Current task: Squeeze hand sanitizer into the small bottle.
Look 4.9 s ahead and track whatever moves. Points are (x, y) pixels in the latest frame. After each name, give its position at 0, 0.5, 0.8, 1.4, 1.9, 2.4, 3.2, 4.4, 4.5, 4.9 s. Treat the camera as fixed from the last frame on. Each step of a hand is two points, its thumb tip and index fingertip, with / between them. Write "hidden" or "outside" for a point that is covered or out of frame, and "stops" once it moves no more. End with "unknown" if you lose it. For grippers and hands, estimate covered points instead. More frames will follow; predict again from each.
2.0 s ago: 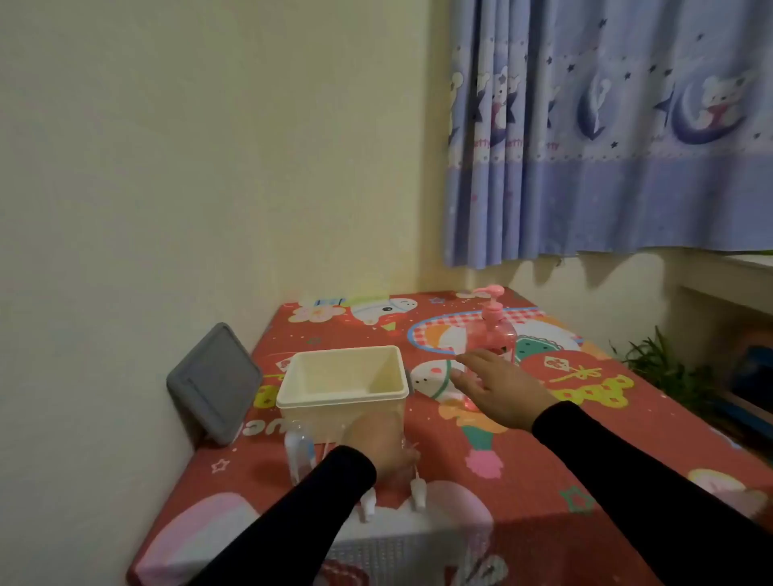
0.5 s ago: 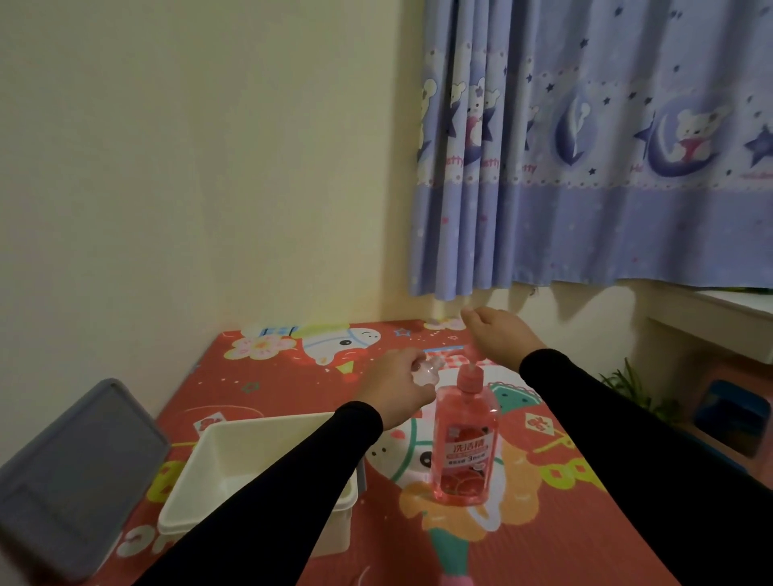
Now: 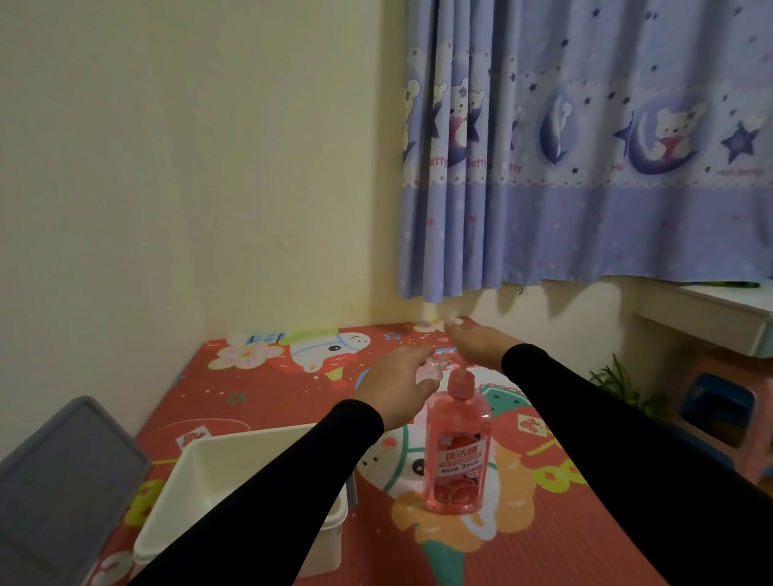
right hand: (448, 321)/(447, 334) (449, 348)/(447, 355) (441, 342)/(440, 353) (448, 354)/(440, 354) (442, 353)/(436, 356) (439, 348)/(430, 356) (437, 346)/(432, 356) unknown

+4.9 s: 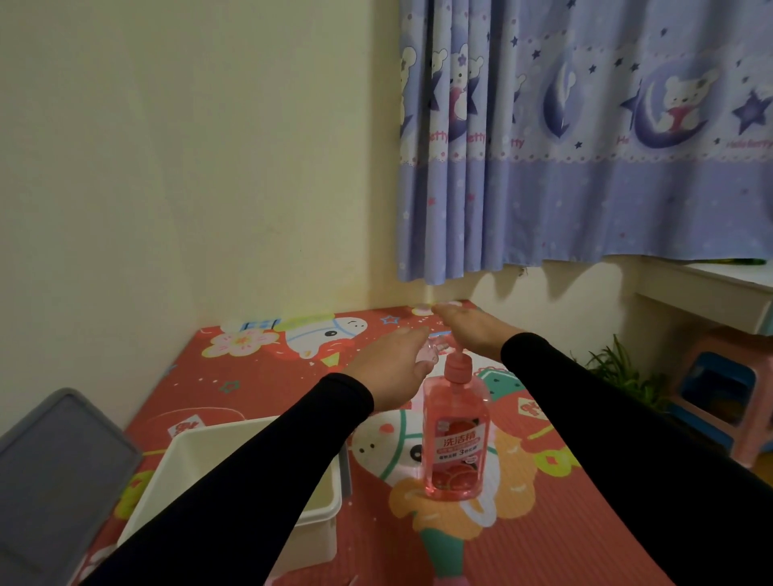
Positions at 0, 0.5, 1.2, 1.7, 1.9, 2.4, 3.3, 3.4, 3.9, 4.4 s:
left hand: (432, 354)/(429, 321) (433, 357)/(430, 326) (435, 360)/(433, 335) (435, 357)/(431, 331) (434, 367)/(430, 335) (432, 369)/(429, 340) (433, 357)/(431, 333) (433, 365)/(430, 339) (432, 363)/(429, 336) (433, 359)/(432, 332)
right hand: (438, 306)/(432, 326) (434, 314)/(433, 325) (441, 329)/(434, 332) (437, 321)/(432, 333) (441, 330)/(432, 334) (447, 340)/(435, 334) (437, 322)/(431, 335) (444, 333)/(437, 338) stops

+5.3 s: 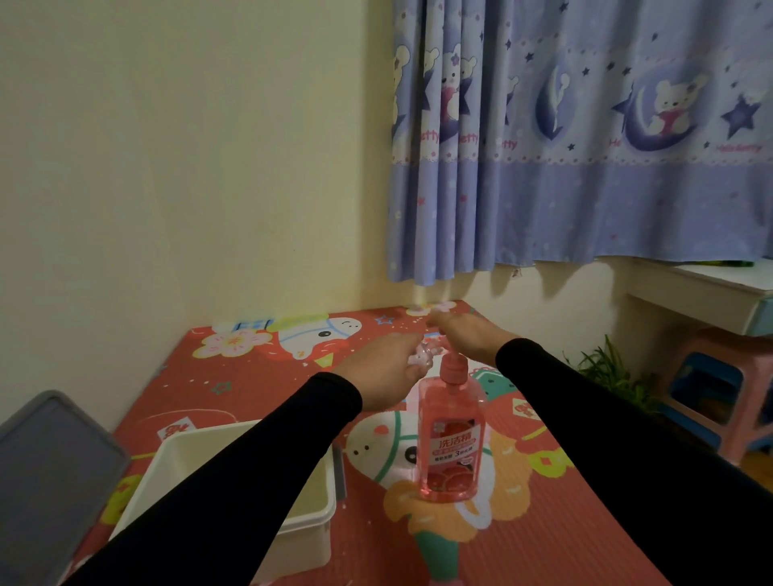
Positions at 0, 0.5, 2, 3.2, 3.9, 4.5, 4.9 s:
left hand: (428, 357)/(420, 355) (428, 362)/(422, 352) (428, 367)/(423, 346) (430, 360)/(427, 332) stops
right hand: (434, 323)/(430, 331) (437, 325)/(437, 330) (444, 340)/(433, 333) (432, 317)/(427, 331) (438, 324)/(429, 331) (433, 317)/(420, 337) (433, 310)/(422, 327)

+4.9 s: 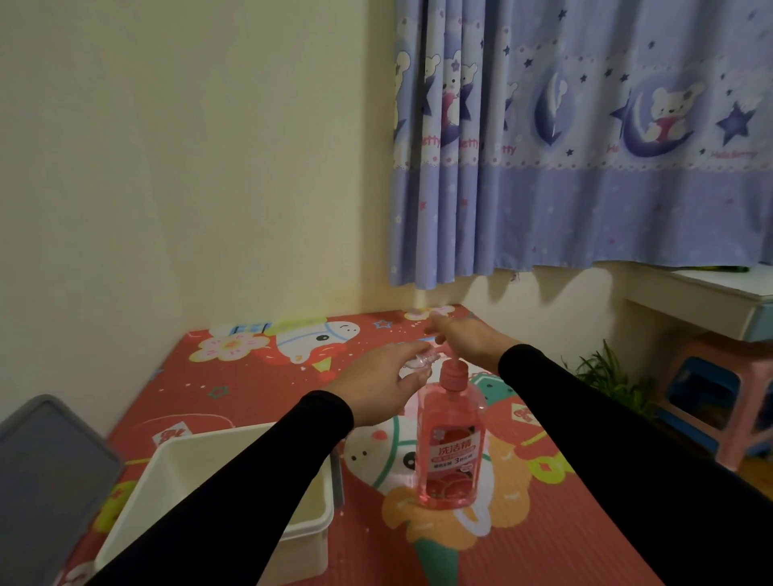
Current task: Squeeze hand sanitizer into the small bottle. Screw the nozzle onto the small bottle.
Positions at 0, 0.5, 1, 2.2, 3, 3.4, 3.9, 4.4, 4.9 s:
small clear plastic bottle: (418, 364) (419, 363) (419, 364) (358, 422) (288, 538) (283, 546) (296, 541) (313, 537) (326, 543)
white spray nozzle with tube: hidden hidden hidden outside outside outside (375, 462) (373, 411) (345, 446)
left hand: (427, 367)/(432, 338) (428, 366)/(433, 341) (427, 371)/(432, 347) (379, 415)/(370, 389) (312, 527)/(300, 490) (305, 537)/(293, 503) (322, 539)/(310, 505) (334, 546)/(325, 502) (349, 540)/(341, 494)
right hand: (433, 314)/(421, 332) (435, 315)/(424, 332) (434, 320)/(429, 334) (415, 350)/(414, 329) outside outside (365, 481)/(349, 457) (366, 431)/(355, 396) (339, 464)/(321, 436)

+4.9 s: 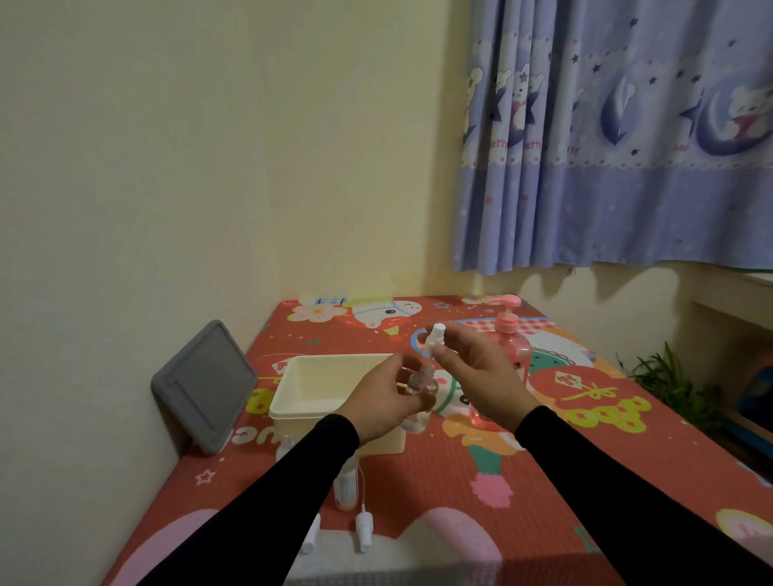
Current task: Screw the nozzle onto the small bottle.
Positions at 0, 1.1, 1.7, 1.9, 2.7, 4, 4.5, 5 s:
white spray nozzle with tube: (435, 337) (438, 351) (437, 351) (436, 350) (429, 351) (421, 345) (431, 353) (434, 352)
left hand: (434, 396)/(428, 372) (440, 390)/(435, 385) (441, 386)/(434, 382) (439, 387)/(433, 381) (436, 388)/(428, 382) (426, 376)/(421, 371) (430, 388)/(426, 385) (432, 386)/(428, 388)
right hand: (432, 344)/(422, 328) (433, 356)/(430, 359) (434, 348)/(419, 348) (435, 354)/(421, 354) (422, 353)/(422, 355) (425, 355)/(416, 345) (423, 356)/(410, 353) (421, 350)/(420, 366)

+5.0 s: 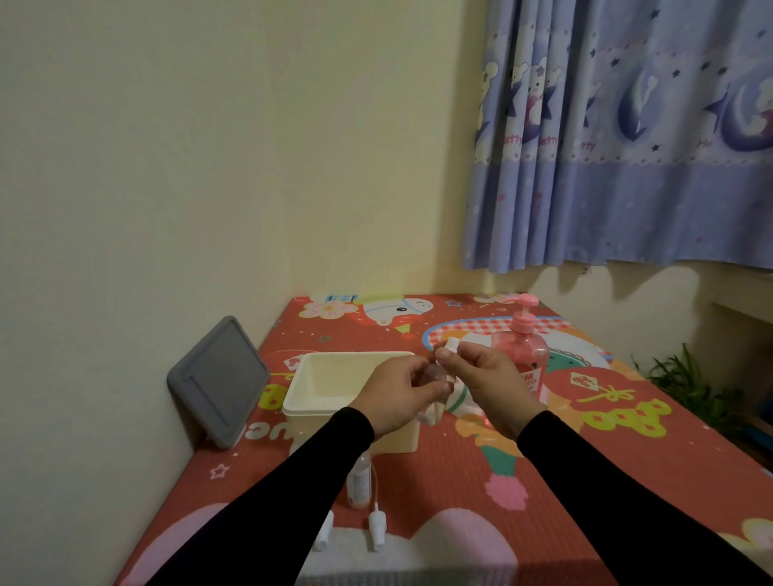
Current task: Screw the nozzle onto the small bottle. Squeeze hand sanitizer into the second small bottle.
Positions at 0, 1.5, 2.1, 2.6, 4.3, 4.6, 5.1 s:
small clear plastic bottle: (435, 391) (431, 473) (427, 482) (427, 482) hidden hidden hidden
white spray nozzle with tube: (449, 350) (429, 441) (428, 445) (428, 445) hidden hidden hidden
small clear bottle with label: (359, 480) (359, 480) (358, 467) (358, 456) (494, 307) stops
left hand: (448, 385)/(443, 387) (440, 455)/(436, 460) (386, 423)/(376, 392) (362, 457)/(354, 436) (495, 315)/(495, 295) stops
right hand: (436, 348)/(435, 365) (457, 447)/(457, 409) (453, 454)/(454, 413) (452, 409)/(453, 376) (519, 278)/(515, 285) unknown

